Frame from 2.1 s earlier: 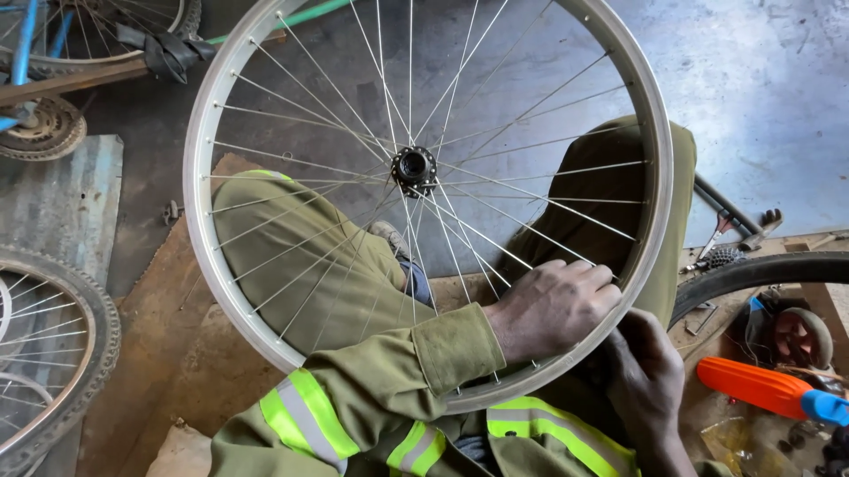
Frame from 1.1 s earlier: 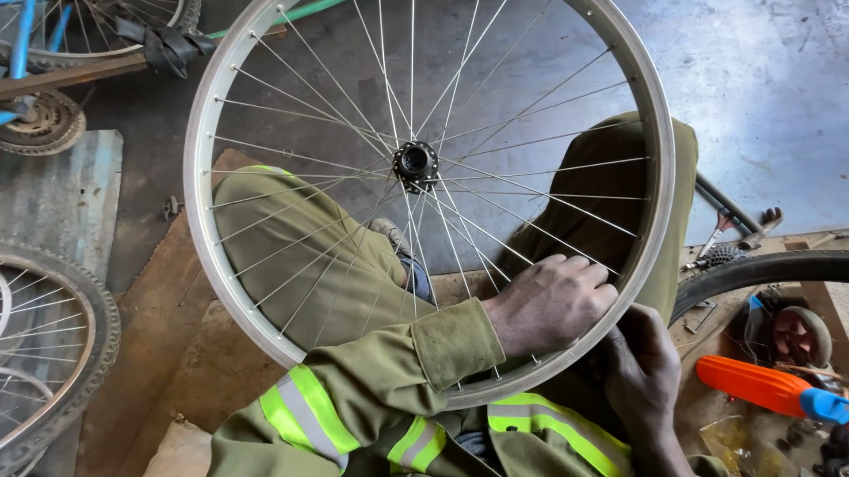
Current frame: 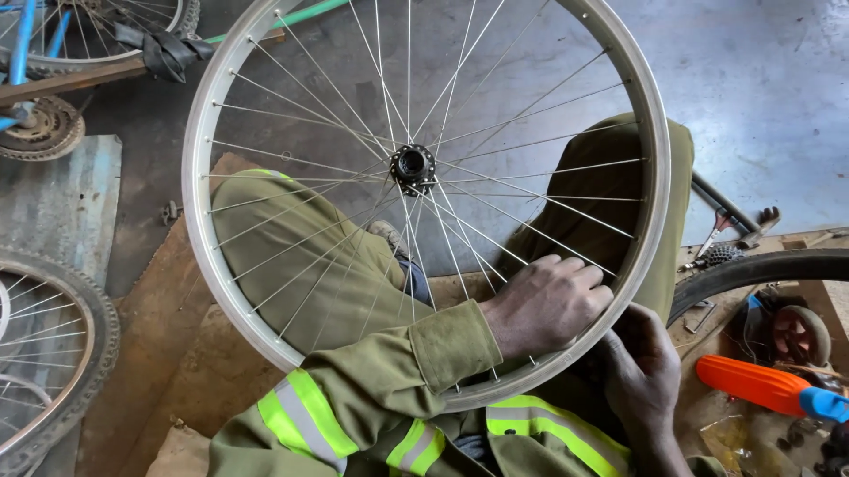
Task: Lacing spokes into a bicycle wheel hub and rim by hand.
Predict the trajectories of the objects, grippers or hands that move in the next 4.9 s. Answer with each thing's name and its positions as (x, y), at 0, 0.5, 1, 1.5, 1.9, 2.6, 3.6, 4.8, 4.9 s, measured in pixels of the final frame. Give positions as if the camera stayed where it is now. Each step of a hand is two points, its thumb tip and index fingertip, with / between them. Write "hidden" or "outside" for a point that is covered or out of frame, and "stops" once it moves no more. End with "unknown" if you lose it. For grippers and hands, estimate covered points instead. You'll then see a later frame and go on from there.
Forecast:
silver spoked bicycle wheel with black hub: (411, 168) (413, 167) (414, 167) (413, 167) (415, 166) (414, 171) (417, 162) (397, 152) (397, 153)
left hand: (601, 307)/(584, 309) (605, 310)/(587, 309) (605, 311)/(589, 308) (603, 310)/(586, 309) (606, 311)/(588, 308) (569, 340)/(553, 344) (517, 326)/(505, 327) (498, 292)/(497, 292) (501, 294)/(496, 296)
right hand: (598, 326)/(612, 307) (602, 321)/(606, 316) (605, 321)/(613, 311) (603, 323)/(612, 309) (611, 320)/(617, 315) (606, 288)/(607, 282) (574, 302)/(572, 304) (520, 328)/(538, 322) (522, 332)/(541, 321)

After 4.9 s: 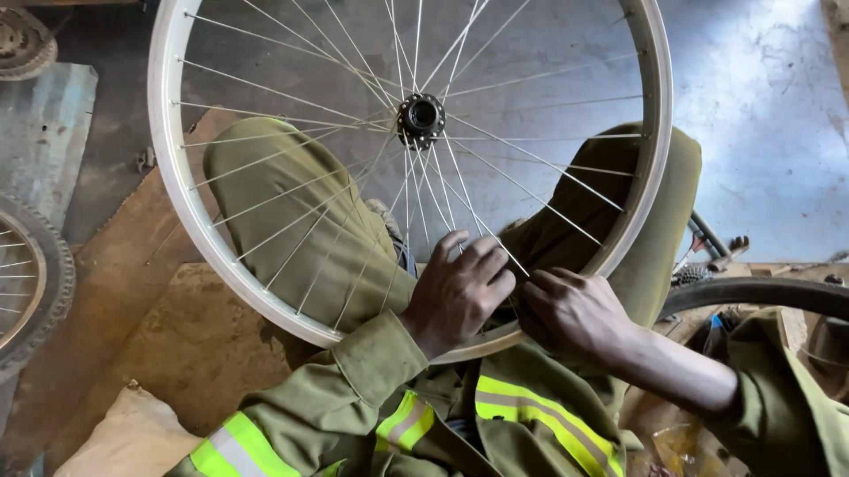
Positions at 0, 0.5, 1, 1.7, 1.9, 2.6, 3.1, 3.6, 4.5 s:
silver spoked bicycle wheel with black hub: (419, 119) (419, 122) (426, 115) (440, 101) (442, 100) (439, 98) (429, 96) (443, 93) (448, 83)
left hand: (507, 276)/(501, 278) (509, 275)/(501, 280) (519, 282)/(545, 254) (587, 239)/(571, 243) (580, 226)/(581, 236) (567, 233)/(576, 237) (556, 234)/(569, 234) (592, 231)/(607, 237) (619, 226)/(632, 228)
right hand: (519, 317)/(538, 309) (524, 308)/(529, 302) (562, 277)/(568, 281) (624, 244)/(633, 237) (704, 251)/(710, 231) (657, 264)/(662, 252) (640, 268)/(638, 252) (637, 251)/(645, 239) (653, 243)/(665, 236)

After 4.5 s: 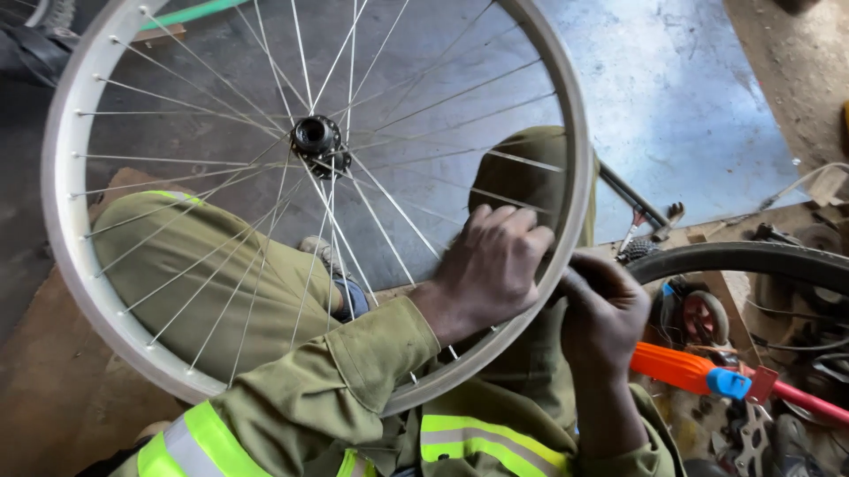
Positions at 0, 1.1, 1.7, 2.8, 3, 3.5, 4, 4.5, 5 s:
silver spoked bicycle wheel with black hub: (318, 143) (429, 159) (390, 145) (381, 156) (382, 159) (370, 167) (379, 177) (379, 197) (373, 180)
left hand: (517, 262)/(529, 262) (466, 177)/(471, 179) (449, 166)/(457, 159) (456, 168)/(462, 157) (452, 167)/(459, 154) (428, 165)/(425, 151) (416, 151)/(421, 140) (407, 150)/(406, 135) (376, 125)/(383, 107)
right hand: (560, 265)/(571, 255) (521, 162)/(513, 150) (459, 145)/(457, 137) (448, 149)/(450, 142) (440, 159)/(451, 142) (423, 162)/(421, 145) (399, 148)/(425, 149) (389, 158)/(382, 140) (364, 113)/(377, 107)

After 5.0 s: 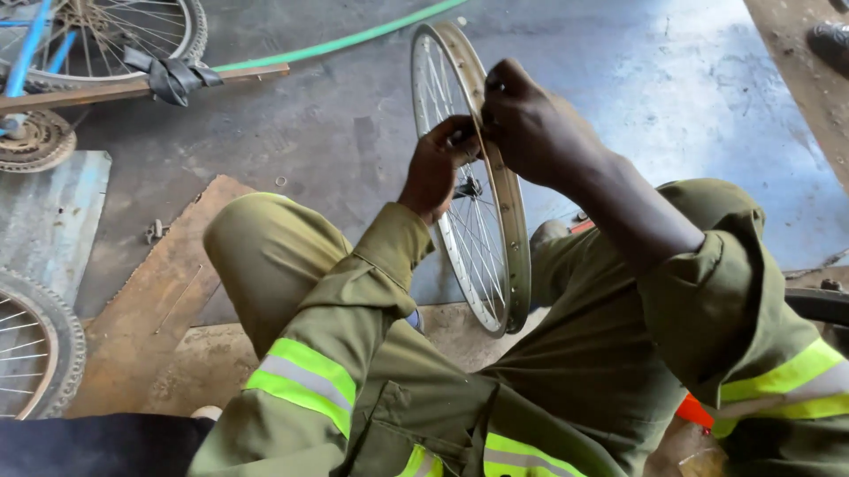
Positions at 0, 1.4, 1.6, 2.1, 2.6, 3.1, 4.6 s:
silver spoked bicycle wheel with black hub: (472, 186) (475, 112) (472, 112) (473, 118) (473, 117) (473, 119) (474, 127)
left hand: (478, 141)/(487, 128) (475, 79)/(485, 67) (478, 77)/(492, 68) (478, 90)/(483, 74) (478, 88)/(480, 75) (470, 82)/(475, 74) (473, 99)/(482, 91)
right hand: (479, 128)/(490, 124) (490, 67)/(493, 27) (487, 73)/(491, 31) (487, 78)/(494, 36) stops

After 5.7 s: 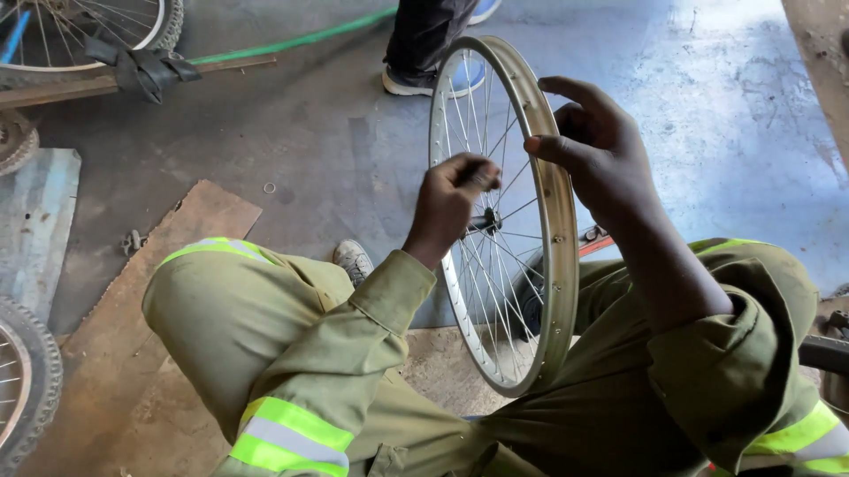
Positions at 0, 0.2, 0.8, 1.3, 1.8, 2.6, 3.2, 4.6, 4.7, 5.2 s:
silver spoked bicycle wheel with black hub: (491, 220) (480, 228) (494, 240) (476, 207) (477, 208) (502, 174) (475, 248) (445, 248) (464, 244) (444, 146)
left hand: (491, 168)/(497, 174) (459, 179)/(456, 173) (487, 192)/(483, 215) (475, 176)/(471, 208) (478, 192)/(475, 221) (438, 169)/(448, 197) (399, 252)/(397, 247) (390, 279)/(459, 270) (395, 275)/(458, 267) (410, 201)/(427, 174)
right hand: (528, 146)/(539, 85) (525, 140)/(537, 87) (562, 105)/(548, 114) (507, 162)/(509, 157) (545, 126)/(550, 96) (787, 306)/outside (721, 383)/(735, 371) (684, 333)/(691, 308) (705, 330)/(700, 305) (639, 343)/(659, 335)

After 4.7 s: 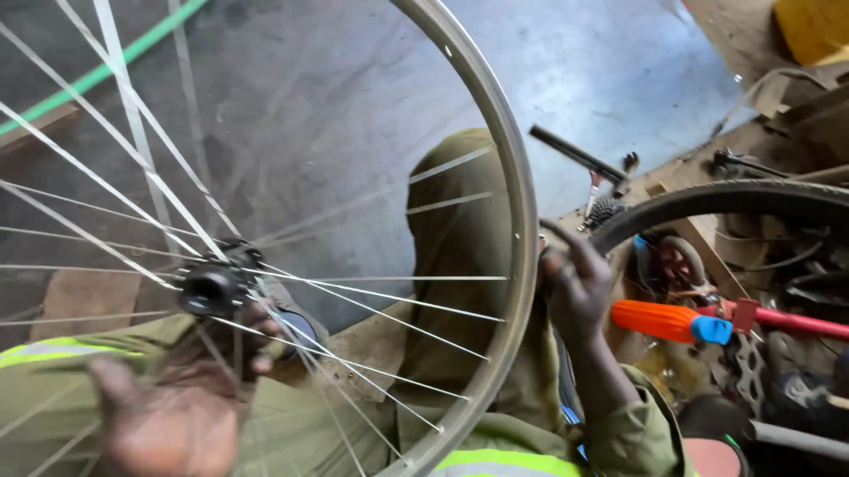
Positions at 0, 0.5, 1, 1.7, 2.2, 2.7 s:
silver spoked bicycle wheel with black hub: (219, 282) (195, 173) (212, 155) (146, 213) (49, 346) (113, 374)
small metal hand tool: hidden (564, 253) (562, 236) hidden hidden (385, 281)
left hand: (101, 366)/(238, 302) (169, 250)/(192, 209) (180, 243)/(184, 226) (67, 322)/(155, 226) outside/(120, 360) (86, 453)/(176, 410)
right hand: (554, 244)/(549, 219) (559, 255)/(576, 240) (559, 237)/(563, 227) (519, 268)/(515, 266) (468, 246)/(459, 235) (397, 319)/(391, 300)

